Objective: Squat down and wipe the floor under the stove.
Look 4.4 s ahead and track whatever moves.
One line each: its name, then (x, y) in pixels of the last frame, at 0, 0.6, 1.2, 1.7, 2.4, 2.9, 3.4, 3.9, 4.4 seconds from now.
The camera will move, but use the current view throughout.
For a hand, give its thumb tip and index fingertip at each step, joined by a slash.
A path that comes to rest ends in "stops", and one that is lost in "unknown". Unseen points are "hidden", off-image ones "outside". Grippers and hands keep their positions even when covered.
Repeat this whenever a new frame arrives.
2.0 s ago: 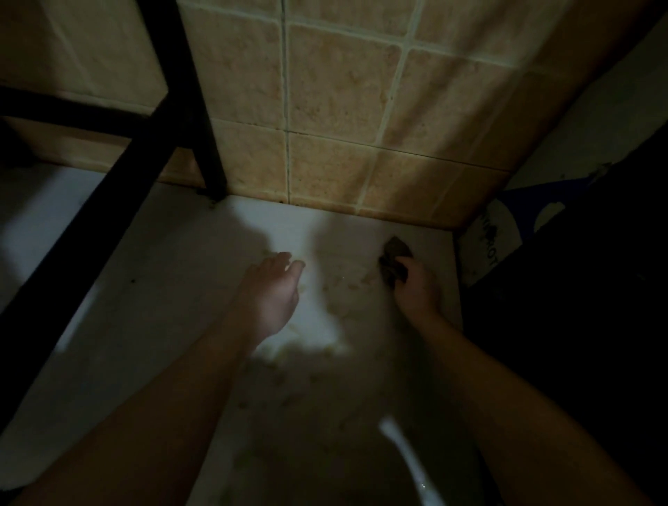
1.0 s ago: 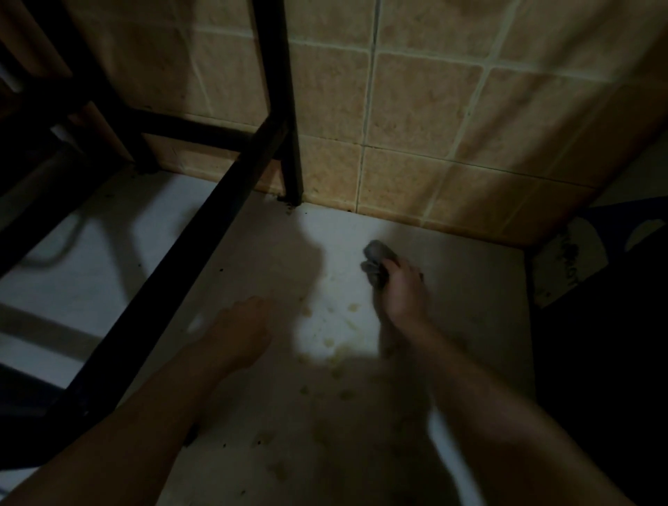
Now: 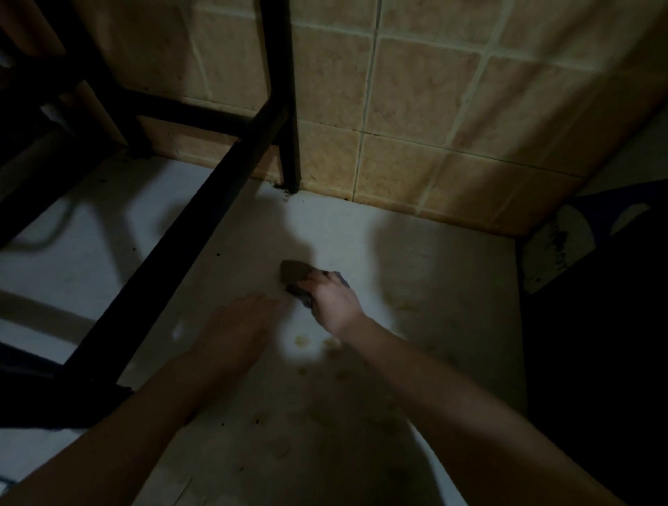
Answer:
gray cleaning cloth: (304, 281) (465, 306) (416, 291) (305, 294) (316, 314) (297, 325) (375, 332) (469, 356) (364, 336)
left hand: (272, 321)/(280, 287) (316, 330)/(327, 299) (292, 336)/(306, 307) (246, 365)/(265, 333) (257, 374)/(273, 338) (249, 375)/(264, 338) (277, 369)/(291, 344) (312, 370)/(324, 350) (276, 385)/(294, 359)
right hand: (311, 296)/(296, 282) (478, 327)/(472, 307) (415, 309)/(411, 290) (311, 316)/(300, 301) (335, 328)/(320, 313) (309, 345)/(294, 331) (387, 346)/(374, 330) (474, 385)/(471, 358) (373, 356)/(359, 334)

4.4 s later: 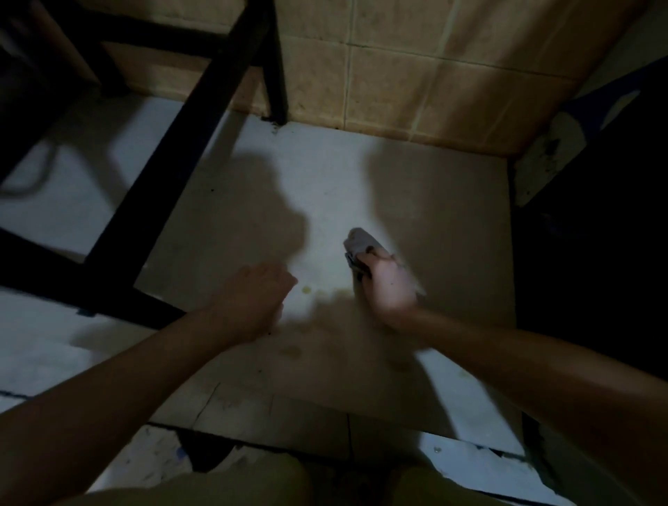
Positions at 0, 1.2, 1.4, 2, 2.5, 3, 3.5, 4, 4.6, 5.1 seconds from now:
gray cleaning cloth: (362, 252) (309, 282) (318, 271) (278, 336) (334, 316) (390, 306) (383, 337) (460, 352) (443, 315) (436, 344)
left hand: (283, 297)/(297, 275) (254, 308)/(266, 278) (245, 317)/(257, 291) (234, 320)/(244, 295) (268, 306)/(282, 280) (292, 304)/(306, 280) (311, 311)/(324, 295) (323, 314)/(341, 292) (319, 314)/(336, 292) (332, 299)/(348, 279)
right hand: (371, 270)/(357, 252) (331, 293)/(311, 281) (337, 281)/(319, 269) (303, 349)/(282, 347) (360, 328)/(334, 317) (404, 327)/(390, 308) (400, 363)/(382, 337) (467, 390)/(457, 356) (456, 343)/(448, 314) (434, 390)/(434, 351)

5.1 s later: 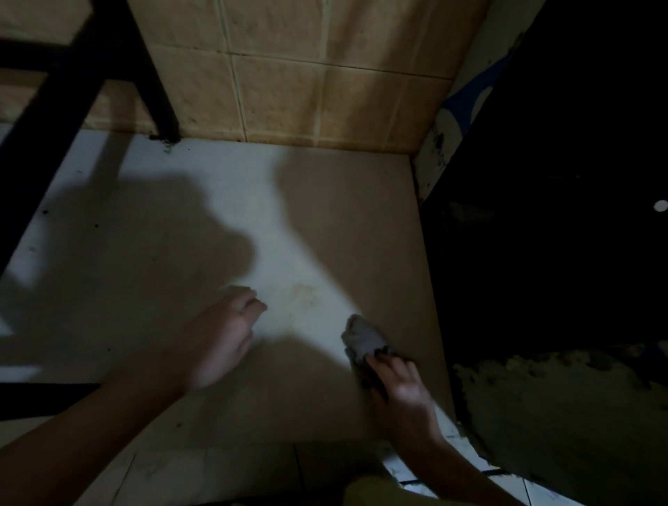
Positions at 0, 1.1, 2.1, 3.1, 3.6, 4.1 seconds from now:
gray cleaning cloth: (366, 347) (364, 222) (373, 185) (269, 358) (343, 371) (346, 370)
left hand: (250, 327)/(266, 301) (224, 314)/(225, 304) (253, 215)/(259, 194) (190, 387)/(200, 344) (216, 396)/(231, 354) (183, 392)/(197, 355)
right hand: (370, 395)/(365, 356) (374, 238)/(375, 220) (383, 196)/(382, 182) (279, 377)/(264, 356) (362, 397)/(344, 365) (358, 403)/(347, 374)

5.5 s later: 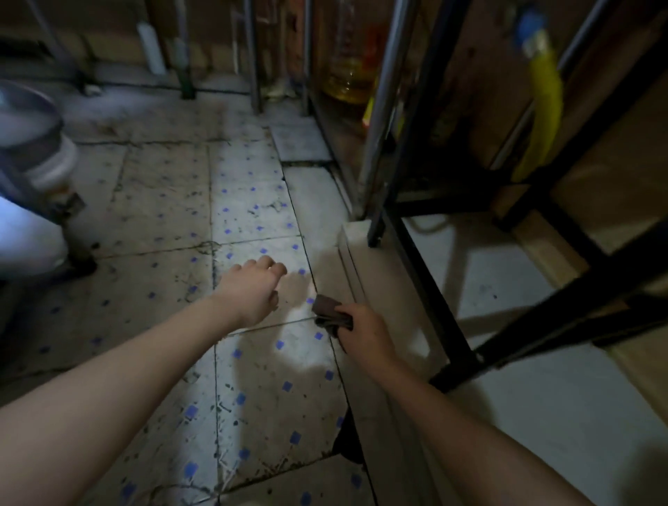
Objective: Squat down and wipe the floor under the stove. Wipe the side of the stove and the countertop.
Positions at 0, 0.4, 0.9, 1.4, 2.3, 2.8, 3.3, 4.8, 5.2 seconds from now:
gray cleaning cloth: (331, 315) (276, 240) (222, 15) hidden hidden outside outside outside outside
left hand: (277, 288)/(282, 266) (190, 213)/(202, 201) outside unknown
right hand: (342, 328)/(334, 310) (290, 252)/(278, 233) (247, 32)/(222, 12) unknown

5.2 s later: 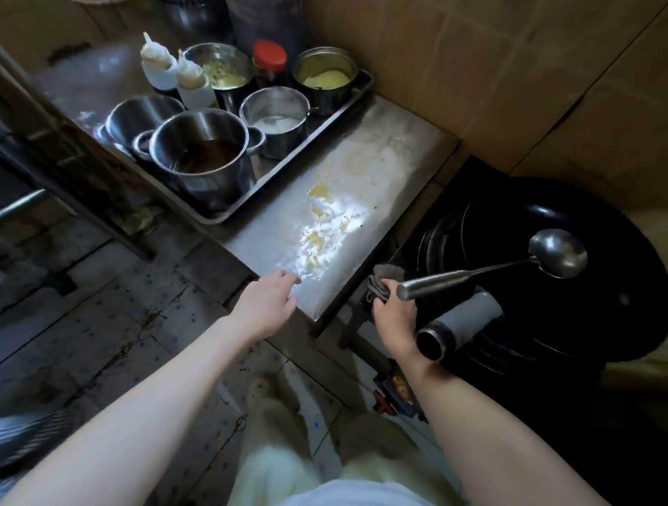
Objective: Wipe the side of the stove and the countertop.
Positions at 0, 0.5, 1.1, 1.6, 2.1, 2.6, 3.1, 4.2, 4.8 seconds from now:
gray cleaning cloth: (384, 283) (374, 293) (383, 267) (363, 285) (312, 267) (284, 239) (261, 222) (283, 201) (347, 201)
left hand: (295, 289)/(299, 276) (302, 252)/(313, 241) (302, 231)/(312, 221) (291, 237)/(302, 227) (233, 236)/(246, 228) (199, 236)/(212, 226) (198, 234)/(209, 223) (253, 226)/(263, 217) (278, 213)/(290, 204)
right hand: (380, 296)/(382, 285) (371, 315)/(374, 293) (380, 284)/(383, 269) (360, 302)/(367, 286) (308, 285)/(312, 267) (279, 257)/(280, 243) (269, 236)/(259, 222) (289, 214)/(280, 201) (351, 210)/(357, 194)

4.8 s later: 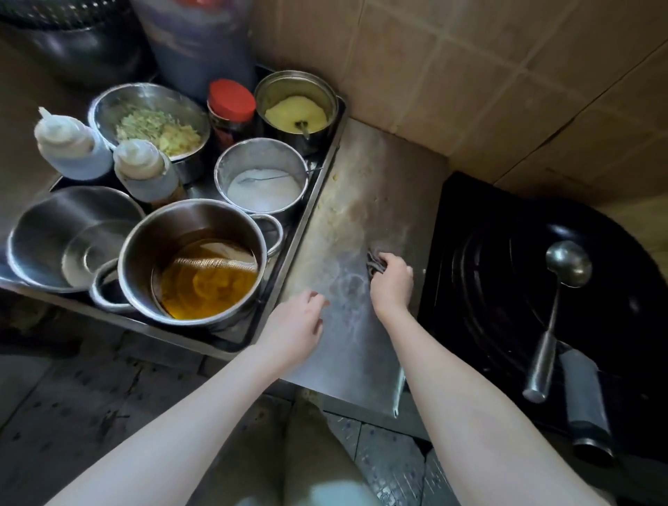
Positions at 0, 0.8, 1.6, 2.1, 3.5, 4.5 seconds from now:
gray cleaning cloth: (376, 263) (394, 202) (398, 170) (391, 156) (339, 189) (368, 180)
left hand: (323, 314)/(328, 294) (333, 262)/(335, 246) (337, 249)/(339, 234) (346, 214)/(347, 201) (339, 265)/(342, 248) (334, 244)/(334, 232)
right hand: (387, 274)/(382, 251) (404, 208)/(401, 193) (408, 173)/(406, 162) (396, 154)/(395, 142) (355, 202)/(338, 186) (384, 193)/(372, 176)

